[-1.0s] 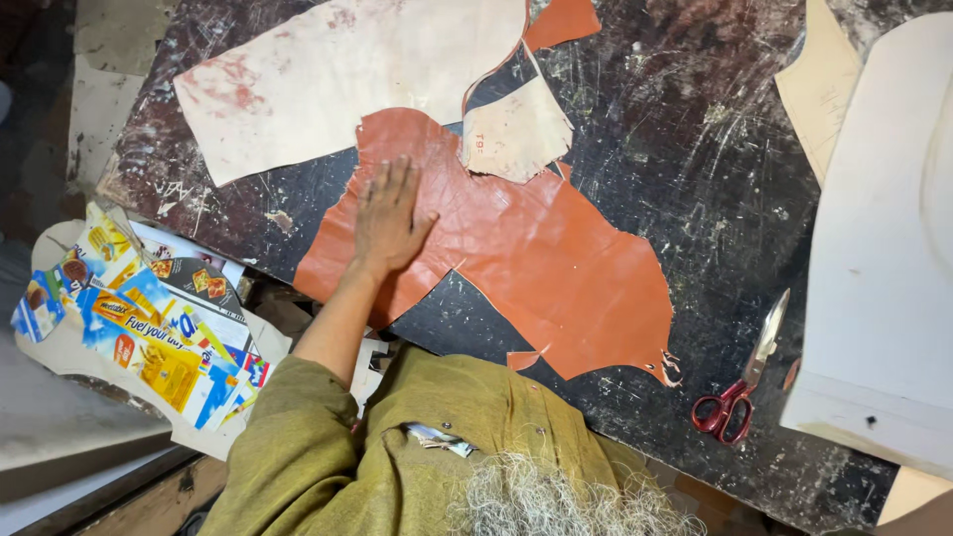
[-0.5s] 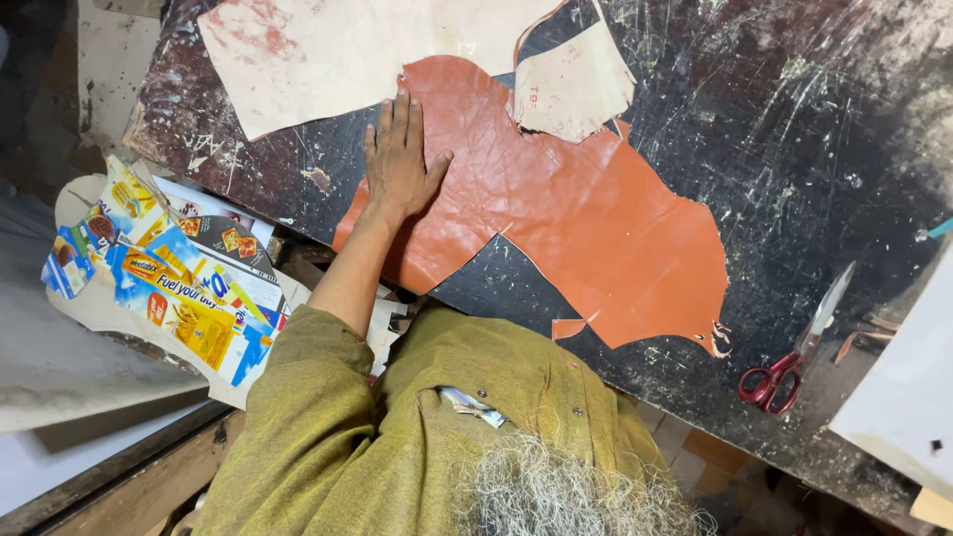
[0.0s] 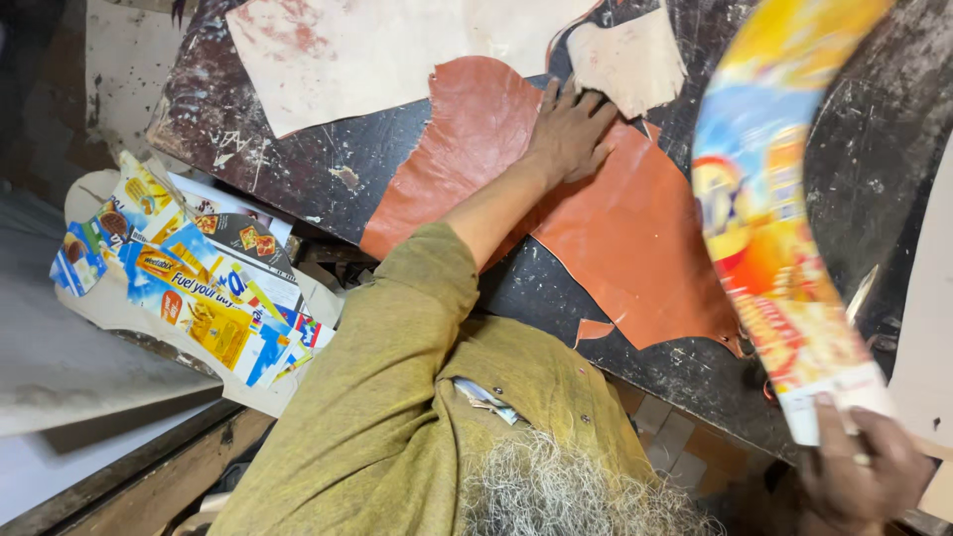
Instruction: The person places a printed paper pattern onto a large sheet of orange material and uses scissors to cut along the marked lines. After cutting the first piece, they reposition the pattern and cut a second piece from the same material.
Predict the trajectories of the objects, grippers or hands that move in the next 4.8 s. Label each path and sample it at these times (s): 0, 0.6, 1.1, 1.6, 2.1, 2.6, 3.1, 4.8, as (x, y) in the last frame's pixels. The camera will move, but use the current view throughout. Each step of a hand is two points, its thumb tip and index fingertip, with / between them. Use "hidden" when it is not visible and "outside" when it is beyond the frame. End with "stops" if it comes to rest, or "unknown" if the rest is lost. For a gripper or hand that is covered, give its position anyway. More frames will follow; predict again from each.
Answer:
long curved cereal-box cardboard pattern: (756, 208) (680, 273) (660, 256) (568, 205) (661, 201) (680, 171) (541, 167) (388, 66)
left hand: (611, 149)/(618, 96) (513, 212)/(514, 201) (449, 175)/(441, 135) (476, 149)/(466, 90) (411, 118)/(402, 80) (523, 229)/(531, 212) (326, 174)/(334, 160) (190, 83)/(178, 73)
right hand: (814, 413)/(822, 403) (873, 453)/(881, 442) (811, 368)/(813, 369) (742, 316)/(741, 328) (813, 322)/(809, 322) (541, 256)/(538, 257) (661, 152)/(669, 146) outside

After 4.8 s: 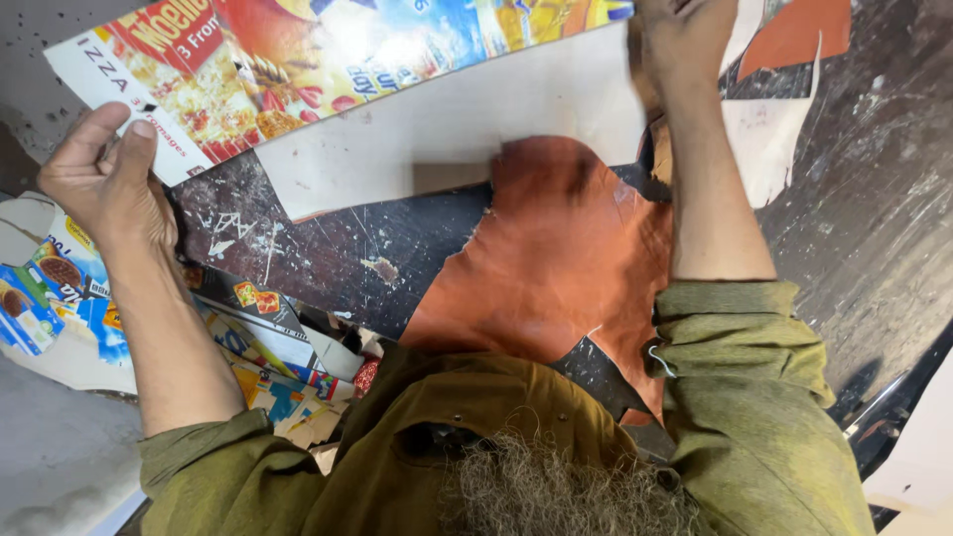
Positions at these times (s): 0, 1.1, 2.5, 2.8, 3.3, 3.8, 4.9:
long curved cereal-box cardboard pattern: (395, 45) outside outside outside outside outside (483, 98)
left hand: (148, 127)/(125, 109) (275, 118)/(230, 74) (306, 98)/(311, 80) (284, 98)/(259, 56) (271, 80)/(239, 71) (249, 72)/(226, 57) (280, 150)/(230, 127)
right hand: outside/(657, 7) outside outside outside outside outside (638, 118)/(653, 134)

